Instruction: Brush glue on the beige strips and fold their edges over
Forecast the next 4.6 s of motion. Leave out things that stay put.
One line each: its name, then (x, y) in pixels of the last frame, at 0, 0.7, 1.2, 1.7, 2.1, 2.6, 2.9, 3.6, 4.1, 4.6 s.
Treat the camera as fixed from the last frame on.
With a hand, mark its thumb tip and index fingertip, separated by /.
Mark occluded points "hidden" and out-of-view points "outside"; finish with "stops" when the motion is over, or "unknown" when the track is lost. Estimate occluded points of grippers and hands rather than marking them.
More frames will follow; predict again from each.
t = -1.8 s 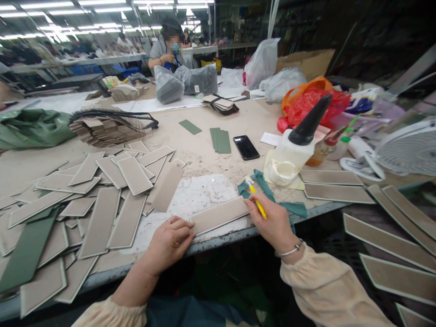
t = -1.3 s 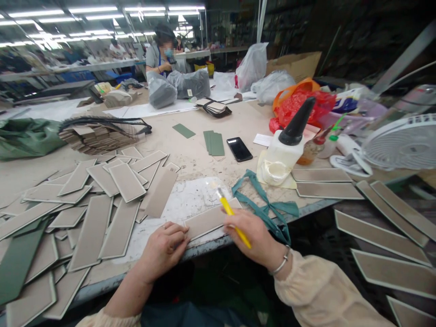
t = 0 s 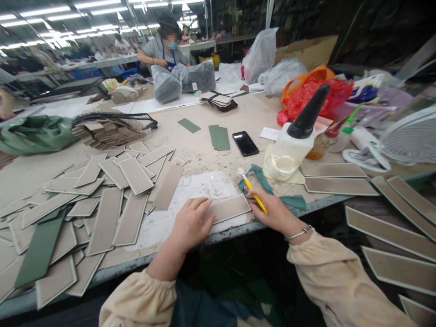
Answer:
yellow-handled glue brush: (253, 193) (250, 190) (251, 188) (243, 191) (239, 192) (239, 195) (236, 198) (239, 202) stops
beige strip with pale border: (225, 210) (220, 222) (224, 222) (233, 233) (240, 244) (226, 242) (223, 244) (221, 241) (226, 239) (228, 247)
left hand: (212, 215)/(213, 203) (224, 214)/(221, 198) (226, 210)/(224, 204) (228, 221)/(233, 202) (227, 228)/(235, 206) (206, 196)/(232, 196) (205, 197)/(236, 207) (212, 199)/(236, 205) (217, 198)/(235, 204) (211, 199)/(242, 216)
right hand: (254, 205)/(247, 197) (246, 203)/(243, 195) (240, 199)/(244, 191) (236, 204)/(237, 198) (233, 207)/(233, 201) (233, 210)/(234, 208) (231, 212)/(231, 209) (231, 212)/(233, 212) stops

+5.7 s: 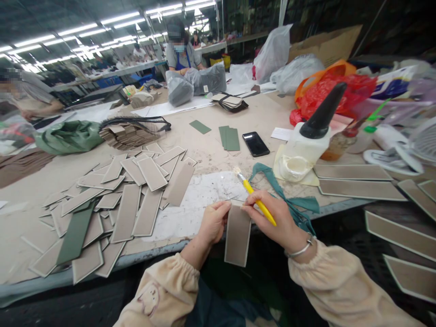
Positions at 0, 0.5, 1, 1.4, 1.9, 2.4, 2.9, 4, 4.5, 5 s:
yellow-handled glue brush: (255, 197) (256, 196) (258, 193) (258, 192) (270, 187) (256, 201) (258, 196) (250, 201) (260, 198) (270, 193)
beige strip with pale border: (238, 234) (240, 236) (244, 238) (245, 242) (238, 234) (236, 232) (235, 237) (237, 219) (227, 211) (150, 181)
left hand: (234, 204)/(233, 209) (235, 204)/(235, 209) (238, 207)/(238, 211) (240, 210)/(241, 212) (237, 207)/(239, 208) (239, 209)/(241, 208) (242, 214)/(245, 215) (229, 216)/(230, 215) (211, 212)/(211, 210) (151, 182)/(148, 181)
right hand: (248, 209)/(249, 210) (250, 205)/(250, 206) (250, 202)/(252, 204) (250, 202)/(251, 203) (258, 200)/(265, 196) (247, 207)/(252, 211) (250, 200)/(255, 201) (243, 219)/(246, 209) (253, 208)/(255, 205) (262, 201)/(264, 201)

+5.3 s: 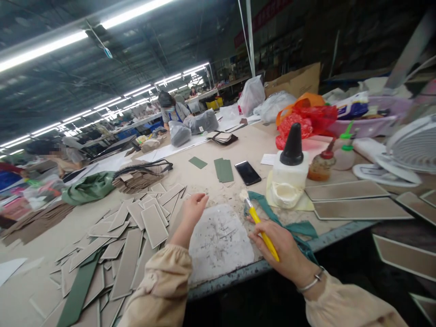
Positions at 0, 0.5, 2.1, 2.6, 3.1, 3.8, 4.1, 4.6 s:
yellow-handled glue brush: (260, 227) (267, 228) hidden hidden (268, 224) (303, 194) (307, 192) (321, 195)
small stack of green strips with cream backs: (223, 170) (224, 170) (220, 183) stops
green strip with cream back: (198, 163) (198, 163) (200, 162) (202, 168) (194, 164) (242, 241) (238, 244) (234, 245)
left hand: (206, 196)/(206, 197) (227, 172)/(218, 172) (204, 170)/(205, 168) (207, 171)/(201, 170) (197, 167)/(195, 166) (228, 259)/(233, 251) (219, 266)/(225, 263) (212, 268)/(218, 268)

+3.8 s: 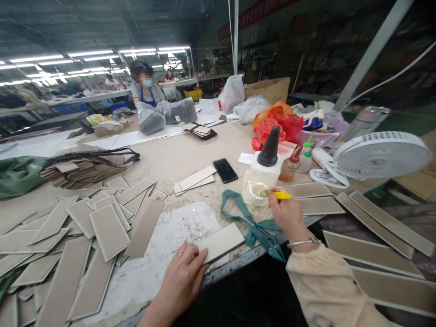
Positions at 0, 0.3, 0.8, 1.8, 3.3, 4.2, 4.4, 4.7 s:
yellow-handled glue brush: (275, 194) (279, 192) (291, 196) (217, 253) (248, 235) (236, 242) (246, 233) (255, 227)
green strip with cream back: (218, 243) (213, 246) stops
left hand: (201, 263)/(207, 253) (191, 273)/(198, 268) (184, 276)/(190, 275) (180, 277)/(187, 278) stops
right hand: (268, 192)/(269, 192) (271, 188)/(271, 191) (285, 190)/(283, 193) (211, 257)/(210, 252) (238, 233)/(239, 235) (229, 239)/(230, 242) (239, 230)/(241, 234) (248, 224)/(250, 230)

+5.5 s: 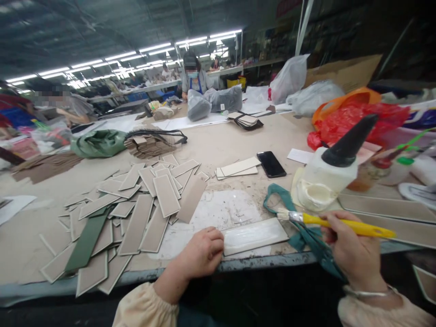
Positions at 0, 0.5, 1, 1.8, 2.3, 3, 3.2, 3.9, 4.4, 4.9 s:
yellow-handled glue brush: (332, 223) (335, 211) (337, 210) (339, 213) (302, 220) (321, 216) (315, 216) (300, 222) (298, 224) (307, 221)
green strip with cream back: (254, 236) (255, 235) (255, 235) (255, 235) (255, 238) (254, 243) (252, 244) (250, 248) (249, 250) (248, 246)
plain beige strip: (191, 199) hidden hidden (215, 156) (257, 240) (269, 225) (267, 225) (254, 230) (252, 232) (258, 227)
left hand: (221, 253)/(221, 260) (226, 180)/(224, 171) (226, 166)/(221, 165) (216, 153)/(213, 157) (251, 234)/(245, 236) (220, 256)/(227, 255) (222, 262)/(230, 262) (215, 245)/(217, 251) (218, 242)/(218, 252) (212, 237)/(211, 244)
right hand: (325, 213)/(323, 217) (341, 204)/(334, 207) (342, 202)/(333, 207) (327, 212)/(323, 205) (288, 228)/(296, 225) (302, 218)/(316, 218) (297, 219)/(311, 217) (285, 224)/(299, 222) (283, 227)/(296, 224) (290, 224)/(307, 222)

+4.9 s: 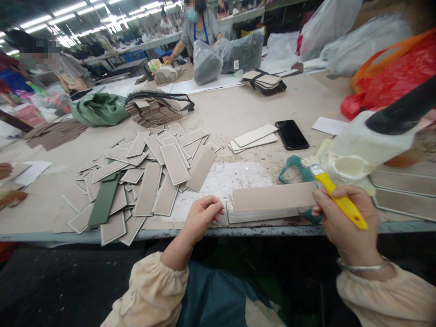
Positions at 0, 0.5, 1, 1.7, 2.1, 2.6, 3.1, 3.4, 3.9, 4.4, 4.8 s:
yellow-handled glue brush: (336, 193) (342, 193) (319, 197) (309, 195) (308, 196) (306, 196) (305, 197) (304, 197) (303, 197) (300, 198) (303, 196)
plain beige strip: (275, 197) (279, 196) (267, 206) (262, 207) (262, 207) stops
left hand: (224, 204)/(222, 211) (224, 208)/(218, 217) (225, 220)/(229, 222) (227, 222)/(229, 225) stops
right hand: (313, 196)/(334, 195) (318, 197)/(342, 196) (301, 202)/(317, 203) (295, 202)/(305, 201) (293, 205)/(302, 202) (293, 204)/(301, 203) (294, 204)/(299, 205) (294, 204)/(299, 206) (294, 205)/(297, 207) (295, 208)/(293, 209) (298, 205)/(296, 207)

